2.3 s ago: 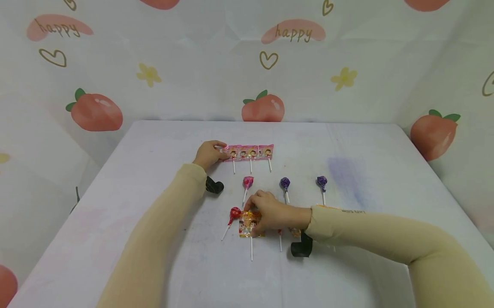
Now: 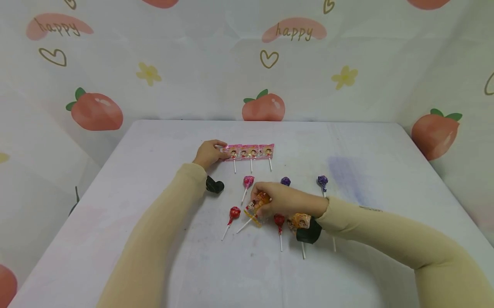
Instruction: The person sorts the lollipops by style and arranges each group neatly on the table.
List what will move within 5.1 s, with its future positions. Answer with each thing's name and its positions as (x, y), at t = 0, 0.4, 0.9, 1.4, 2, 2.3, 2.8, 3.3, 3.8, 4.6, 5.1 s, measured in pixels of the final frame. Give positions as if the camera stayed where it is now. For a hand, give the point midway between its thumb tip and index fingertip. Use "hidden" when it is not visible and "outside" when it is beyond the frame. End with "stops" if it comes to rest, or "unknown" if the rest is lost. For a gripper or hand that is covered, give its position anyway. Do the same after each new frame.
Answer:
flat lollipop in orange wrapper: (258, 208) (259, 195) (270, 172) (277, 155) (286, 138) (285, 139) (284, 147) (284, 151) stops
right hand: (253, 210) (253, 196) (264, 174) (275, 149) (284, 131) (284, 133) (283, 141) (283, 146) stops

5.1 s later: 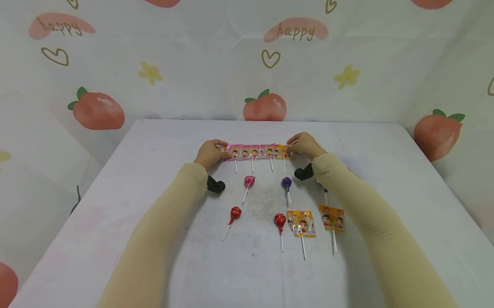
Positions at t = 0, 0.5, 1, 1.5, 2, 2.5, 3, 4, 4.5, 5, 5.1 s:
right hand: (285, 148) (286, 143) (296, 124) (306, 126) (309, 158) (304, 196) (298, 215) (295, 223) stops

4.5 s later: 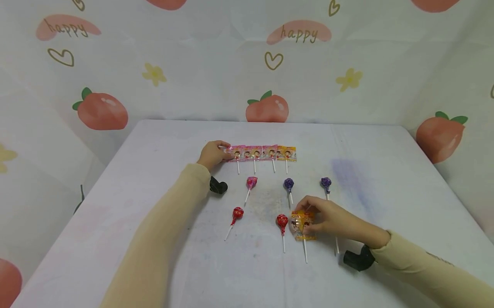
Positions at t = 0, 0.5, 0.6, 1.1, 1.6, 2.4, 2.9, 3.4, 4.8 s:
flat lollipop in orange wrapper: (303, 226) (304, 224) (304, 224) (303, 219) (304, 206) (316, 156) (316, 136) (309, 139) (306, 154)
right hand: (298, 224) (297, 221) (297, 221) (296, 216) (298, 202) (313, 148) (316, 127) (309, 132) (306, 150)

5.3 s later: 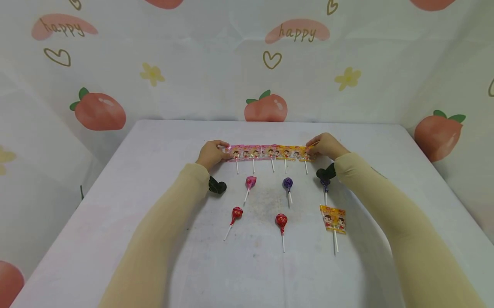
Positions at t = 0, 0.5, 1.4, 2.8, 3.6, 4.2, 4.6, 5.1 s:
right hand: (306, 150) (306, 149) (309, 136) (344, 183) (334, 212) (330, 215) (331, 219) (332, 221)

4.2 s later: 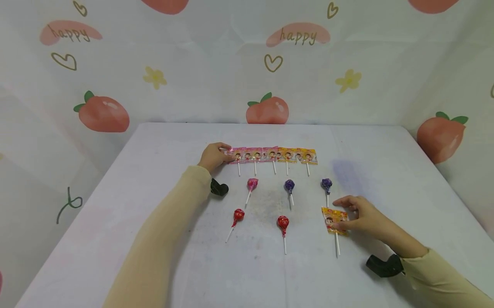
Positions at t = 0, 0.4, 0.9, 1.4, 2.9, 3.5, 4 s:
flat lollipop in orange wrapper: (336, 222) (336, 222) (337, 223) (338, 225) (340, 203) (342, 168) (336, 147)
right hand: (332, 217) (332, 221) (333, 223) (335, 224) (335, 200) (338, 162) (333, 141)

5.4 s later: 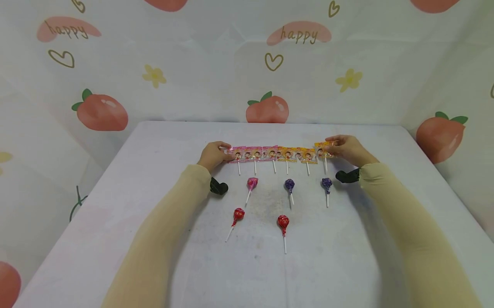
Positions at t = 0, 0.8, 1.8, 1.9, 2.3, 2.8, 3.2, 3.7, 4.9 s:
pink ball lollipop: (252, 183) (252, 183) (252, 183) (252, 183) (252, 183) (252, 183) (252, 183) (252, 183) (249, 173)
left hand: (230, 152) (230, 152) (230, 152) (230, 152) (230, 151) (226, 142) (231, 140) (248, 170) (248, 175)

